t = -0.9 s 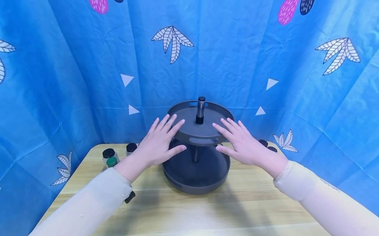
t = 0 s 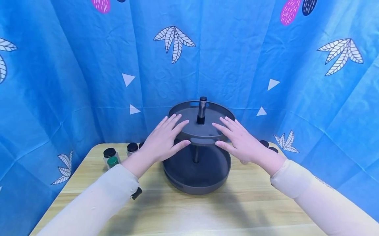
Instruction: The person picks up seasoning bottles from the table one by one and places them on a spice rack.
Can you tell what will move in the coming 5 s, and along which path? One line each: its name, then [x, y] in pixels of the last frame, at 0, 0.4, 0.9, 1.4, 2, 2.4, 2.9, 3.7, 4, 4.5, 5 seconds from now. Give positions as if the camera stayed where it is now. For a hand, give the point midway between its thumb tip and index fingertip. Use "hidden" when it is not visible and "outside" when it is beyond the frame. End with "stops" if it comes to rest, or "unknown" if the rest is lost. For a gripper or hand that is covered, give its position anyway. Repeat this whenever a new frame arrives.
right hand: [212, 135] [213, 133] [213, 132] [213, 133] [214, 132] [218, 133] [223, 134] [229, 137] [232, 137] unknown

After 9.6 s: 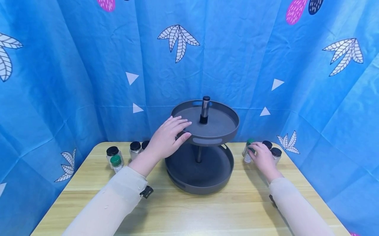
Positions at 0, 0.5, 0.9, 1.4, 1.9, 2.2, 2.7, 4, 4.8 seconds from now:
green-capped spice bottle with white label: [249, 155] [249, 155] [249, 155] [249, 155] [251, 156] [251, 154] [253, 151] [251, 133] [254, 121]
right hand: [247, 150] [247, 149] [247, 150] [247, 150] [248, 147] [249, 143] [252, 139] [254, 121] [258, 108]

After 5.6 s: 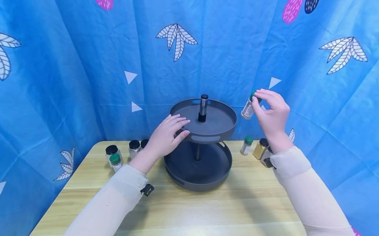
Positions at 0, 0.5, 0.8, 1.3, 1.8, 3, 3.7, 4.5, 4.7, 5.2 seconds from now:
green-capped spice bottle with white label: [249, 107] [239, 102] [233, 101] [226, 100] [219, 103] [214, 111] stops
right hand: [253, 93] [242, 88] [236, 86] [226, 86] [217, 90] [210, 97] [210, 97] [213, 94] [215, 92] [218, 93]

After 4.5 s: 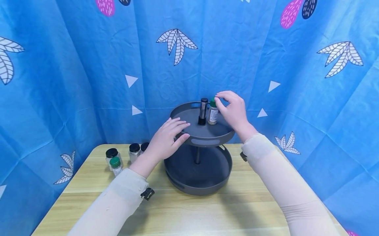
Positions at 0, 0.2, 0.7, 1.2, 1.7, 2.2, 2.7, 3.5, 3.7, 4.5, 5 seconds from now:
right hand: [212, 97] [214, 96] [218, 96] [223, 98] [229, 102] [233, 107] [241, 111] [247, 119] [248, 121] [250, 130] [248, 133]

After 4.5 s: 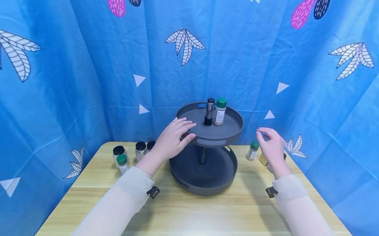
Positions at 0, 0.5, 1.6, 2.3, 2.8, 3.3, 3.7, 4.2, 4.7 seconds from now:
right hand: [256, 131] [254, 135] [253, 141] [252, 144] [251, 145] stops

